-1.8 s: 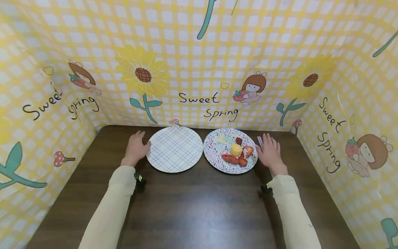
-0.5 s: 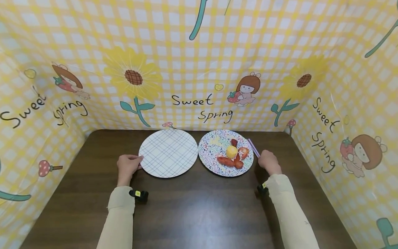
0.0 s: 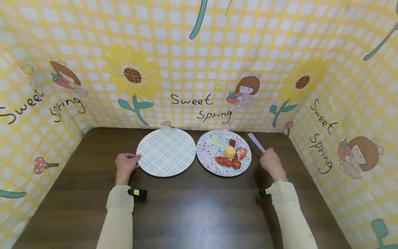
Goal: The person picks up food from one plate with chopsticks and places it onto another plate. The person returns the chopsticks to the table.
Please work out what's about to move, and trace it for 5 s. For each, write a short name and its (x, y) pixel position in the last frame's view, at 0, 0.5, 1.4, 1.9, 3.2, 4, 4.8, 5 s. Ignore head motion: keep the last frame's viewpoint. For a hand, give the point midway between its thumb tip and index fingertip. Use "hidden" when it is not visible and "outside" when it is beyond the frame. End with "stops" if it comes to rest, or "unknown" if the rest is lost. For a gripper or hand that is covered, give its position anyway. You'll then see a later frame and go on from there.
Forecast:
pair of purple chopsticks: (262, 148) (273, 148) (250, 158) (243, 158) (246, 155) (235, 163) stops
orange-brown chicken wing: (223, 161) (223, 161) (223, 161) (223, 161) (217, 162) stops
right hand: (258, 155) (254, 144) (229, 156) (229, 159) (229, 157) (220, 165) stops

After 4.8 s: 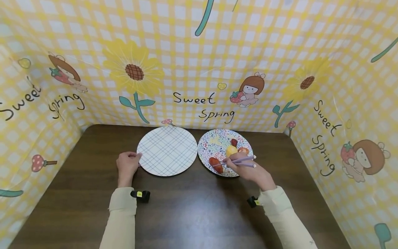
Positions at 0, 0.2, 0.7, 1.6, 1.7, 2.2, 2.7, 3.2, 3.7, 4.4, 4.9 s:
pair of purple chopsticks: (236, 163) (236, 164) (242, 158) (236, 163) (235, 162) (234, 162) (232, 165) (227, 169) (227, 171) (223, 169) (216, 167)
orange-brown chicken wing: (216, 165) (218, 163) (219, 163) (217, 162) (217, 162) (216, 162) (215, 161) (211, 152) (209, 151) (205, 150) (198, 149)
right hand: (220, 165) (221, 165) (226, 160) (221, 165) (222, 164) (218, 163) (217, 166) (214, 165) (210, 162) (205, 160) (199, 159)

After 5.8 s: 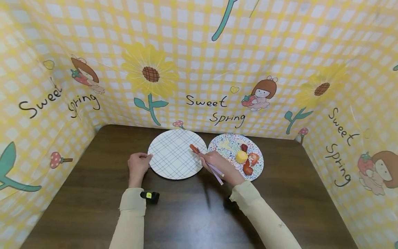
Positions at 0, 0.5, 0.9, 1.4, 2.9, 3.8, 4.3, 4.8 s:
pair of purple chopsticks: (210, 165) (206, 163) (206, 163) (223, 163) (260, 173) (253, 172) stops
right hand: (194, 158) (189, 155) (191, 158) (204, 157) (243, 167) (240, 167) stops

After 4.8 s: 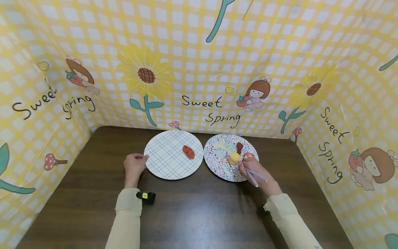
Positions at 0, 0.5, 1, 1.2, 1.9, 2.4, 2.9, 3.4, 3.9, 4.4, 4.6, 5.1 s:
pair of purple chopsticks: (248, 171) (248, 173) (250, 173) (252, 174) (249, 174) (246, 175) (243, 176) (237, 175) (223, 177) (205, 174) (202, 172) (196, 169)
yellow corn piece: (234, 158) (233, 160) (232, 160) (232, 160) (232, 159) (228, 158) (225, 156) (218, 155) (202, 157) (186, 158) (182, 157) (179, 153)
right hand: (235, 168) (234, 168) (233, 169) (233, 170) (235, 171) (232, 168) (228, 165) (220, 164) (204, 166) (190, 168) (187, 165) (181, 161)

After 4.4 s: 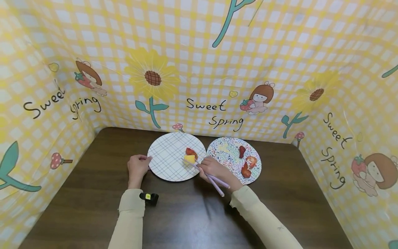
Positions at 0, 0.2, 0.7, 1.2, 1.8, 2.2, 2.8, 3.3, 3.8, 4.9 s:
pair of purple chopsticks: (208, 176) (205, 174) (199, 171) (199, 172) (198, 170) (202, 171) (217, 174) (231, 173) (250, 171) (262, 153)
yellow corn piece: (190, 160) (186, 159) (183, 155) stops
right hand: (194, 170) (190, 167) (185, 163) (185, 166) (182, 163) (184, 165) (198, 168) (214, 170) (232, 165) (246, 150)

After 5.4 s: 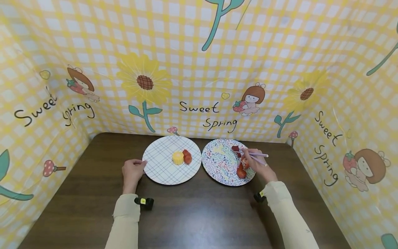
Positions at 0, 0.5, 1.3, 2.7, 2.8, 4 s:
pair of purple chopsticks: (251, 155) (247, 157) (242, 157) (236, 169) (235, 169) (210, 176)
dark red meat piece: (236, 150) (230, 153) (228, 152) (219, 150) (218, 150) (190, 157)
right hand: (235, 157) (231, 157) (227, 157) (219, 157) (218, 157) (192, 167)

